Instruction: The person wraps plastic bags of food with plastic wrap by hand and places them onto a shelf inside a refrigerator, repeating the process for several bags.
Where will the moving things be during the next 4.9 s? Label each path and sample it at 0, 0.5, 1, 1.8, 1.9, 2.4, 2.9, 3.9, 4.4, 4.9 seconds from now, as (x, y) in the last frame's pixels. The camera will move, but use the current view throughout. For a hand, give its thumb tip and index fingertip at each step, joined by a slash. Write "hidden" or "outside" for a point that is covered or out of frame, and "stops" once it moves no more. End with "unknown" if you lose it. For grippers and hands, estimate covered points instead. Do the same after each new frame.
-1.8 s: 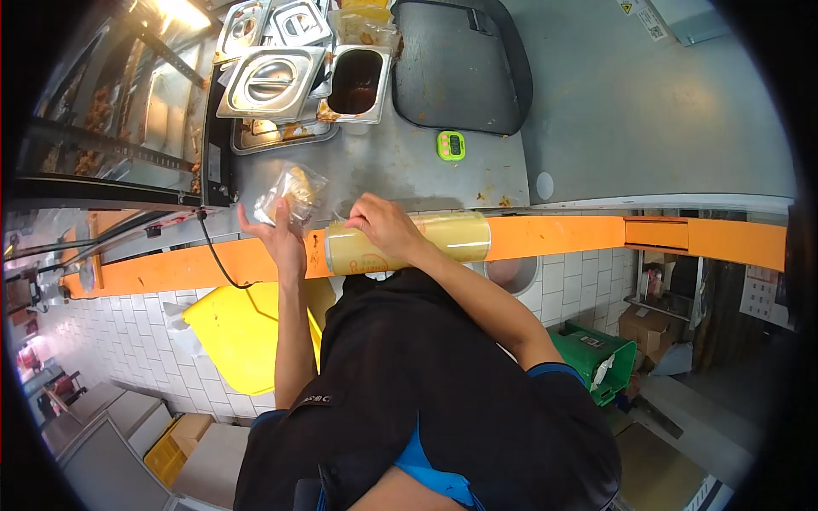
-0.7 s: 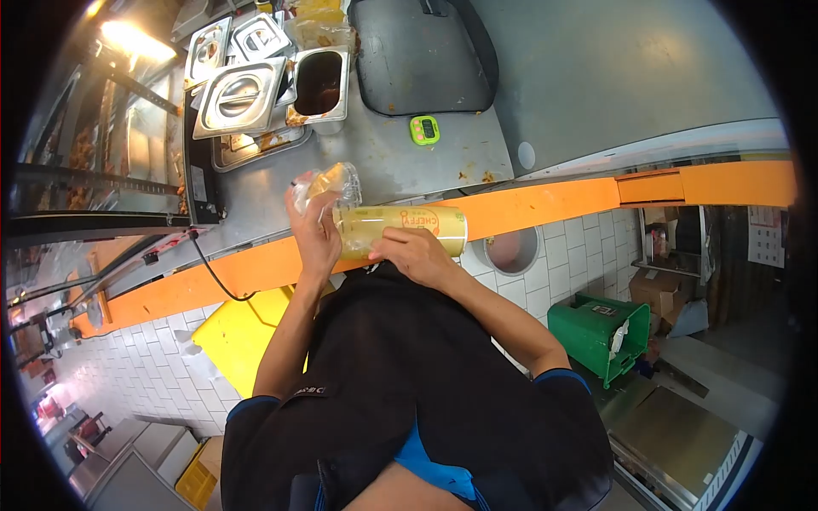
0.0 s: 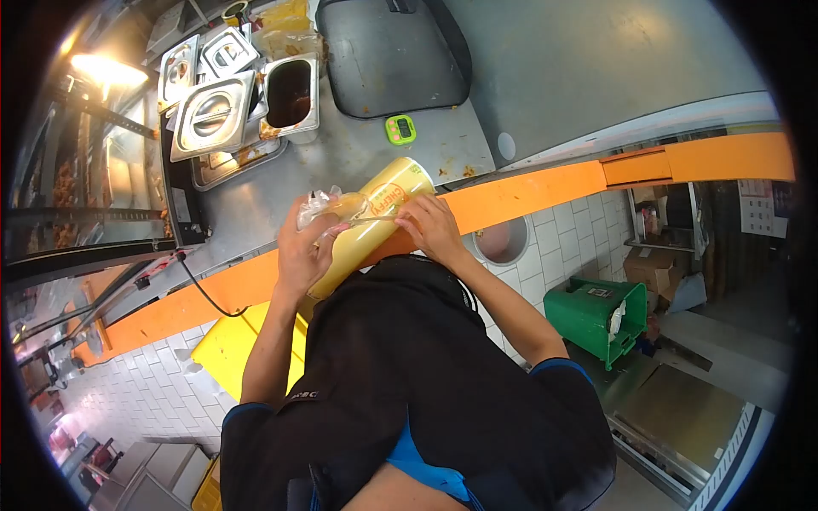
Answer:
small plastic-wrapped bag of food: (332, 208) (331, 198) (347, 230) (384, 231) (378, 217) (362, 229) (362, 203) (102, 337) (235, 221) (292, 246)
yellow roll of plastic wrap: (366, 227) (377, 244) (392, 239) (392, 239) (392, 239) (392, 239) (392, 239) (360, 243) (387, 227) (456, 134)
left hand: (346, 222)/(342, 217) (334, 196)/(327, 198) (353, 189)/(360, 196) (378, 241)/(372, 181) (375, 237)/(367, 181) (353, 202)/(368, 207) (382, 204)/(354, 173) (79, 359)/(76, 322) (235, 236)/(220, 223) (272, 266)/(252, 251)
right hand: (398, 219)/(404, 211) (413, 200)/(422, 202) (426, 138)/(433, 134) (373, 209)/(379, 223) (378, 206)/(382, 214) (377, 184)/(374, 188) (377, 185)/(374, 186) (425, 174)/(443, 175) (453, 181)/(465, 190) (475, 102)/(499, 90)

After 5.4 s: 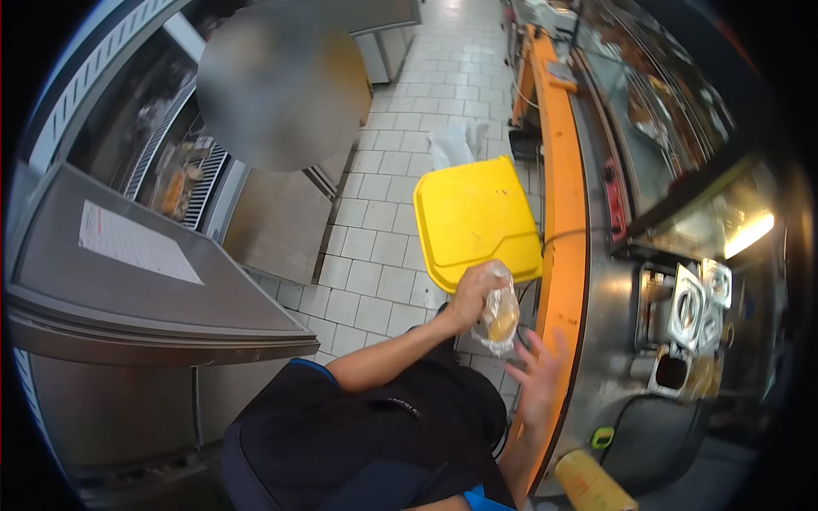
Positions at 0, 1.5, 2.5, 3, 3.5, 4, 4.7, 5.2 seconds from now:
small plastic-wrapped bag of food: (497, 309) (114, 197) (114, 197) (114, 197) (114, 197) (114, 197) hidden hidden
clear plastic food bag with label: hidden (173, 115) (211, 144) (199, 161) (194, 184) (218, 190) (290, 271) (384, 293)
left hand: (498, 280)/(505, 278) (245, 225)/(251, 230) (212, 193)/(216, 196) (208, 171)/(212, 173) (213, 197)/(219, 206) (234, 218)/(246, 244) (322, 294)/(327, 294) (416, 275)/(427, 288)
right hand: (559, 360)/(559, 334) (148, 162)/(147, 161) (198, 127)/(198, 130) (201, 130)/(202, 135) (205, 172)/(208, 175) (230, 194)/(223, 193) (263, 257)/(261, 260) (357, 310)/(355, 321)

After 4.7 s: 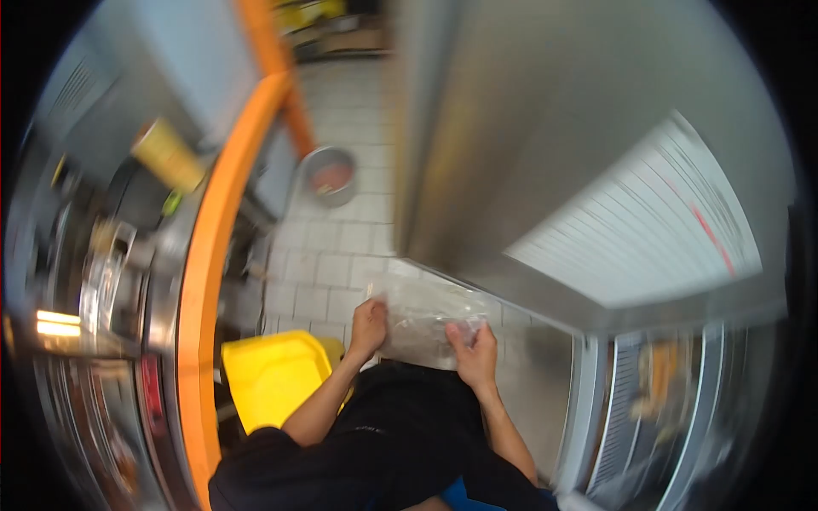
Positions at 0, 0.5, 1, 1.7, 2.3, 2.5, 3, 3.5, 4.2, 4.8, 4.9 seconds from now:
yellow roll of plastic wrap: (169, 156) (169, 156) (169, 156) (195, 221) (188, 229) (182, 227) (161, 222) (161, 222) (177, 228) (184, 232) (185, 232)
clear plastic food bag with label: (424, 319) (287, 304) (172, 265) (157, 306) (156, 282) (156, 285) (154, 243) (170, 235) (170, 217) (183, 214) (182, 215)
left hand: (382, 301)/(385, 305) (262, 324)/(261, 315) (160, 285)/(165, 281) (142, 313)/(148, 312) (147, 293)/(151, 291) (147, 298)/(152, 295) (144, 232)/(141, 232) (163, 229)/(160, 219) (158, 232)/(148, 229) (182, 232)/(175, 223) (181, 233)/(174, 223)
right hand: (445, 324)/(456, 321) (287, 276)/(297, 268) (159, 168)/(161, 152) (183, 170)/(199, 176) (172, 247)/(172, 242) (165, 244)/(168, 241) (132, 220)/(134, 216) (135, 222)/(140, 218) (177, 215)/(181, 212) (188, 206)/(194, 203) (193, 204)/(199, 200)

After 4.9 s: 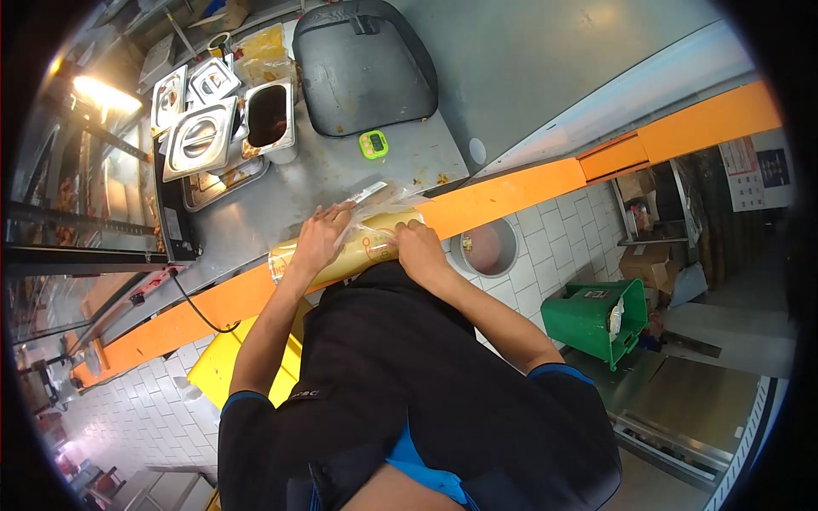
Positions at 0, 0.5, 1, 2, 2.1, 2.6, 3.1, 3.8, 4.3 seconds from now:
yellow roll of plastic wrap: (349, 249) (344, 251) (338, 254) (307, 269) stops
clear plastic food bag with label: (368, 204) (354, 212) (332, 200) (242, 152) (236, 161) (298, 285) (323, 223) (374, 199) (351, 230)

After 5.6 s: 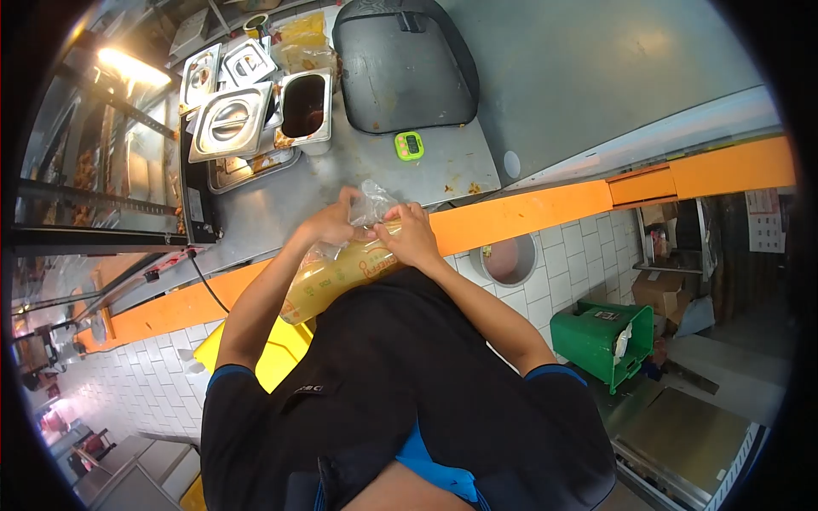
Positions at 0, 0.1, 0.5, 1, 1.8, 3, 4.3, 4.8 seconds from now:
yellow roll of plastic wrap: (345, 271) (345, 271) (345, 271) (343, 247) (353, 264) (452, 151) hidden hidden
clear plastic food bag with label: (364, 211) (365, 212) (358, 204) (304, 205) (186, 244) (252, 305) (293, 460) outside
left hand: (375, 235)/(360, 195) (372, 231)/(359, 193) (354, 223)/(349, 192) (297, 197)/(293, 165) (178, 264)/(175, 232) (214, 319)/(219, 301) outside (383, 509)/(385, 501)
right hand: (380, 225)/(393, 214) (382, 226)/(393, 215) (428, 191)/(435, 192) (364, 221)/(386, 183) (386, 188)/(406, 185) (496, 115)/(487, 75) (293, 497)/(284, 488) outside

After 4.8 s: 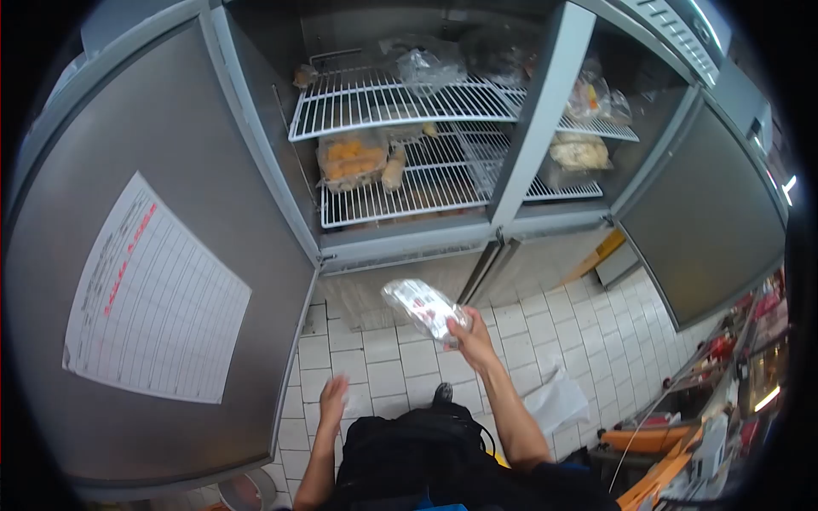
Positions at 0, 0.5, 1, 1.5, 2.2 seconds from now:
clear plastic food bag with label: (428, 310) (393, 127) (341, 143) hidden hidden
steel refrigerator door with paper sheet: (160, 275) (160, 275) (160, 275) (334, 298) (361, 131)
plain steel refrigerator door: (703, 217) (703, 217) (703, 217) (693, 231) (704, 224)
left hand: (342, 379)/(343, 372) (278, 450)/(279, 451) (335, 364)/(334, 367) (491, 366)/(482, 357) (508, 196)/(489, 184)
right hand: (449, 318)/(457, 307) (379, 119)/(397, 107) (595, 368)/(598, 366) (717, 321)/(710, 322) (694, 340)/(686, 344)

